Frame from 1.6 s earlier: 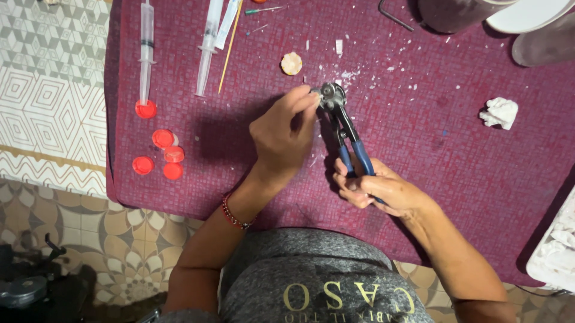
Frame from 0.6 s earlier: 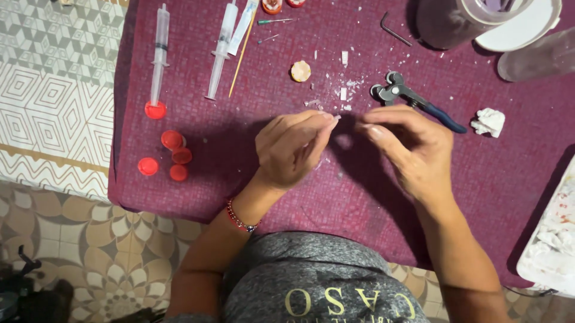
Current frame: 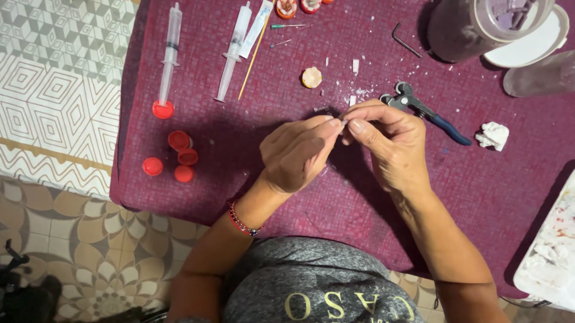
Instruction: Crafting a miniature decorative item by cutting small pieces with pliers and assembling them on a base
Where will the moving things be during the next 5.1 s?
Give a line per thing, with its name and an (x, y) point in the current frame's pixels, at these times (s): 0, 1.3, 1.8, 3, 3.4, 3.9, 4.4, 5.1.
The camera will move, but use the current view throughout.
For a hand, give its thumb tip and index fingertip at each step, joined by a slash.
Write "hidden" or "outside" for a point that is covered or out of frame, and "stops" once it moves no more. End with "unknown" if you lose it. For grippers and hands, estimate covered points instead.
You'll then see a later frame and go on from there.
blue-handled tile nippers: (417, 108) (417, 108) (417, 108) (417, 108) (417, 108) (417, 108) (421, 116) (434, 105)
tiny pale lilac tile chip: (344, 122) (309, 74) (308, 76) (306, 77) hidden hidden hidden hidden
left hand: (341, 129)/(326, 145) (314, 110)/(281, 64) (313, 109)/(281, 64) (312, 108)/(281, 64) (287, 107)/(274, 62) (321, 108)/(316, 115) (336, 106)/(341, 121) (345, 111)/(346, 105)
right hand: (349, 123)/(346, 119) (308, 73)/(310, 69) (305, 76)/(309, 73) (308, 81)/(308, 75) (378, 60)/(381, 59) (406, 142)/(416, 127) (395, 173)/(448, 118) (426, 137)/(433, 113)

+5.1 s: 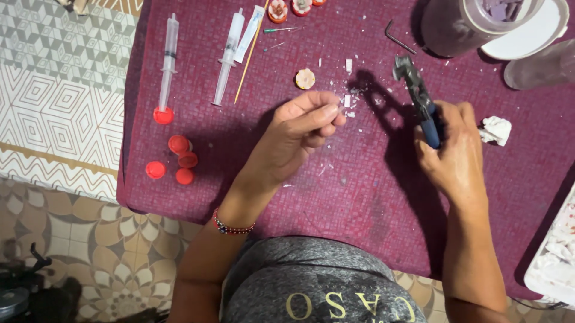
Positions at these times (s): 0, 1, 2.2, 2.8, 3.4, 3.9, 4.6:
blue-handled tile nippers: (420, 100) (406, 113) (365, 139) (360, 139) (402, 110) (403, 99) (403, 99)
tiny pale lilac tile chip: (341, 106) (343, 105) (343, 111) (339, 110) (339, 105) (344, 112) (353, 115)
left hand: (334, 111)/(335, 104) (341, 107)/(340, 101) (336, 107)/(342, 114) (329, 107)/(335, 114) (331, 108)/(332, 99) (339, 115)/(340, 113) (350, 123)/(335, 97)
right hand: (421, 133)/(428, 109) (401, 168)/(366, 153) (361, 198)/(340, 180) (357, 188)/(348, 186) (389, 151)/(418, 128) (382, 131)/(401, 101) (359, 110)/(354, 111)

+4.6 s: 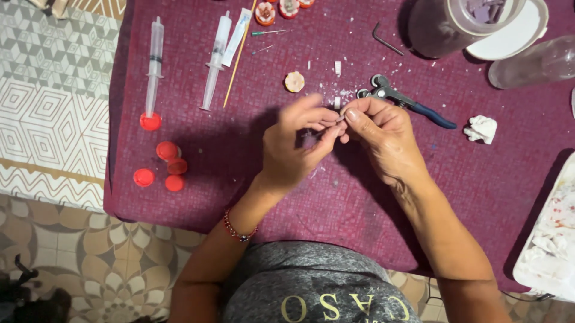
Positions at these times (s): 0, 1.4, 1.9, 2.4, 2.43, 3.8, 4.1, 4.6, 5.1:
tiny pale lilac tile chip: (342, 117) (320, 92) (291, 73) (289, 75) (289, 75) (289, 80) hidden hidden hidden
left hand: (339, 125)/(323, 98) (302, 112)/(279, 78) (315, 100)/(261, 45) (306, 97)/(263, 47) (306, 97)/(262, 47) (302, 95)/(267, 49) (302, 98)/(273, 59) (267, 100)/(282, 73) (299, 90)/(299, 97)
right hand: (348, 111)/(343, 112) (323, 91)/(325, 90) (293, 70)/(291, 68) (288, 77)/(290, 70) (289, 77)/(291, 70) (291, 83)/(287, 77) (326, 62)/(300, 56) (353, 76)/(327, 57) (404, 121)/(400, 105)

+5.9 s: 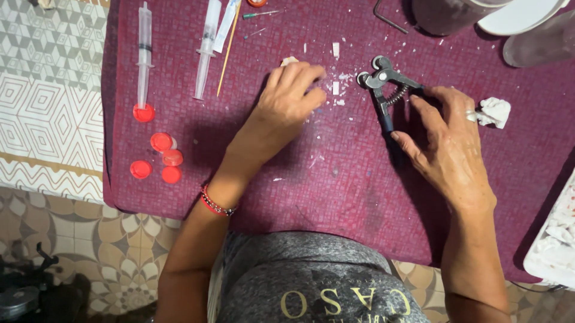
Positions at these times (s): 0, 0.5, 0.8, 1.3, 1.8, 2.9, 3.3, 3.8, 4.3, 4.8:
tiny lilac tile fragment: hidden hidden hidden hidden (317, 117) (328, 104) (328, 107) (322, 110) (317, 114) (311, 117)
left hand: (311, 92)/(314, 100) (305, 85)/(312, 68) (290, 91)/(296, 82) (281, 94)/(282, 75) (299, 101)/(292, 90) (296, 98)/(304, 107) (304, 99)/(305, 102) (294, 98)/(298, 100) (291, 110)/(293, 111) (297, 117)/(308, 109)
right hand: (397, 133)/(415, 97) (389, 131)/(407, 94) (331, 140)/(323, 134) (304, 126)/(304, 125) (318, 117)/(319, 114) (334, 109)/(345, 85) (333, 111)/(352, 80) (336, 92)/(330, 87) (305, 124)/(307, 121) (314, 117)/(316, 113)

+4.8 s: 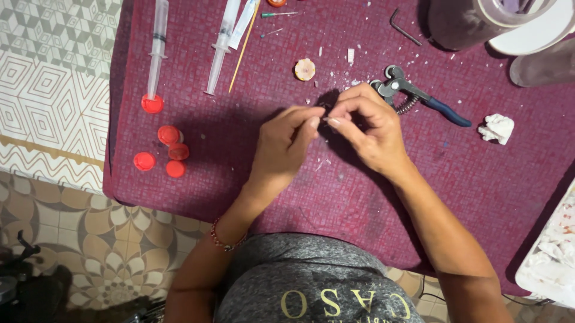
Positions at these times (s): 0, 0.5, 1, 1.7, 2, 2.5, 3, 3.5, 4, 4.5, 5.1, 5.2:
blue-handled tile nippers: (408, 99) (408, 99) (408, 99) (408, 99) (408, 99) (408, 99) (408, 99) (408, 99) (405, 102) (411, 119) (352, 162) (352, 161)
tiny lilac tile fragment: (326, 119) (340, 127) (339, 123) (341, 124) (344, 125) (346, 129) (348, 129) (343, 121) (339, 123) stops
left hand: (313, 118)/(324, 111) (334, 133)/(333, 123) (329, 121)/(332, 122) (335, 123)/(336, 122) (337, 125)/(338, 125) (348, 131)/(337, 122) (343, 132)/(341, 126) (339, 123)/(335, 127) (334, 128)/(341, 111) (330, 121)/(331, 119) (332, 124)/(332, 127) (331, 125)/(332, 128)
right hand: (329, 119)/(331, 115) (341, 124)/(346, 118) (342, 122)/(342, 117) (347, 122)/(342, 121) (348, 123)/(345, 120) (355, 122)/(352, 121) (349, 130)/(353, 125) (387, 145)/(429, 98) (397, 166)/(452, 98) (399, 172)/(393, 151) (341, 224)/(321, 183) (339, 223)/(320, 179)

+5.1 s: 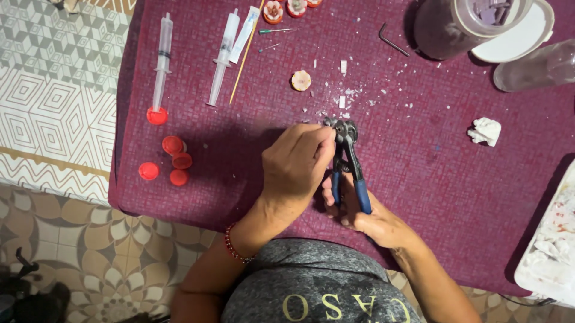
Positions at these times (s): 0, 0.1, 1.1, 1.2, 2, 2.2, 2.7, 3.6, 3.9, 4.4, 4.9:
blue-handled tile nippers: (347, 162) (347, 162) (341, 160) (342, 158) (368, 154) (399, 128) (411, 115) stops
tiny lilac tile fragment: (334, 129) (334, 129) (332, 129) (332, 128) (319, 129) (296, 121) (304, 121) (321, 123) (313, 62) (298, 75) (298, 75)
left hand: (327, 129)/(327, 132) (326, 131)/(327, 132) (323, 131)/(325, 138) (324, 129)/(325, 135) (315, 132)/(315, 137) (293, 122)/(290, 127) (302, 123)/(303, 111) (317, 124)/(318, 128) (311, 103)/(266, 50) (306, 95)/(278, 50) (302, 93)/(281, 52)
right hand: (339, 225)/(319, 187) (338, 225)/(318, 183) (318, 218)/(318, 216) (326, 215)/(324, 213) (353, 196)/(357, 173) (380, 164)/(431, 125) (359, 147)/(372, 125) (325, 123)/(325, 121) (316, 61)/(316, 60) (299, 74)/(297, 71) (298, 72)/(298, 70)

